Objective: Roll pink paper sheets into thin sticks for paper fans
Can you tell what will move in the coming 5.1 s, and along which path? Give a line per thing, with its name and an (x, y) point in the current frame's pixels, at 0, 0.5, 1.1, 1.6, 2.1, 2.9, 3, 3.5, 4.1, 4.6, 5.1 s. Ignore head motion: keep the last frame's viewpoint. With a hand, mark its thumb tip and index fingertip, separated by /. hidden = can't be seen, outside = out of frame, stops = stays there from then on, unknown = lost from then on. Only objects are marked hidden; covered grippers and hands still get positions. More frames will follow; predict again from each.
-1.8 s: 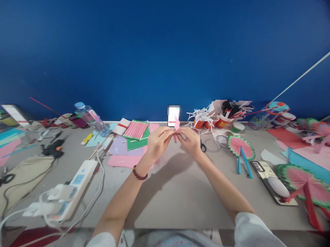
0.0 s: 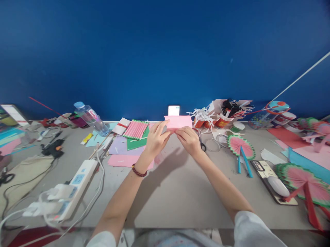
pink paper sheet with green edge: (178, 123) (176, 122) (177, 123) (173, 121) (171, 124) (167, 124) (167, 124) (164, 122) (164, 123) stops

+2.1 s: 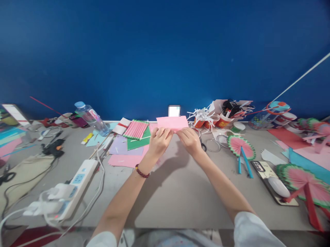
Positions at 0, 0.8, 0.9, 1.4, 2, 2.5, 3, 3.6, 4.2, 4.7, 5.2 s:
pink paper sheet with green edge: (172, 123) (167, 124) (167, 124) (164, 122) (164, 123) (163, 124) (163, 125) (162, 126) (161, 126) (169, 127) (168, 126)

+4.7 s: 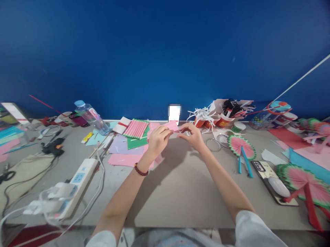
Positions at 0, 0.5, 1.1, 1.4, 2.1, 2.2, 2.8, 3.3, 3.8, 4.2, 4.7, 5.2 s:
right hand: (177, 135)/(181, 130) (178, 133)/(179, 132) (177, 134)/(179, 133) (177, 134)/(177, 131) (178, 133)/(178, 132) (178, 133)/(178, 131) (181, 130)/(180, 131) (179, 131)/(178, 130) (177, 132)/(176, 131) (183, 128)/(184, 126) (182, 129)/(181, 128) (179, 133)/(177, 132)

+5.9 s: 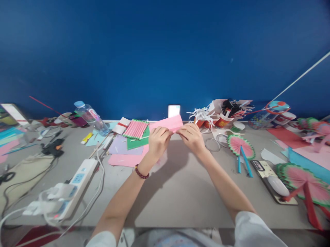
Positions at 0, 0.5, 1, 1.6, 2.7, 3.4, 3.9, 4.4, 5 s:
pink paper sheet with green edge: (168, 124) (170, 124) (170, 126) (170, 127) (175, 126) (174, 139) (174, 142) stops

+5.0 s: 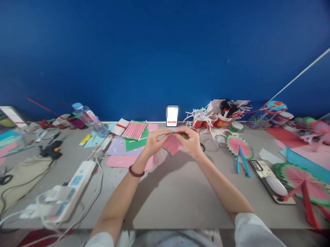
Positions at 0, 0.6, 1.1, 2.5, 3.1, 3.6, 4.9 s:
left hand: (170, 135)/(172, 134) (173, 138)/(175, 137) (173, 136)/(175, 138) (173, 142)/(174, 142) (170, 140)/(171, 144) (171, 140)/(172, 141) (170, 137)/(169, 139)
right hand: (175, 135)/(174, 133) (178, 132)/(178, 131) (177, 133)/(176, 129) (176, 138)/(175, 141) stops

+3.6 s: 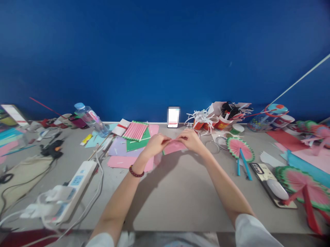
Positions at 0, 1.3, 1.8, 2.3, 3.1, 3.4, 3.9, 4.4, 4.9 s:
pink paper sheet with green edge: (174, 146) (176, 147) (175, 146) (176, 148) (174, 143) (172, 141) (173, 140) stops
left hand: (172, 141)/(173, 142) (171, 138)/(170, 140) (175, 141)/(172, 143) (172, 140)/(172, 141) (169, 138)/(169, 126) (167, 137)/(169, 129) (171, 137)/(170, 125) (172, 136)/(174, 135) (176, 139)/(177, 138)
right hand: (176, 139)/(176, 141) (178, 138)/(177, 141) (178, 138)/(177, 142) (178, 138)/(177, 141) (178, 136)/(177, 138) (177, 136)/(177, 138) (178, 135)/(177, 137) (175, 136)/(173, 134) (177, 136)/(173, 137)

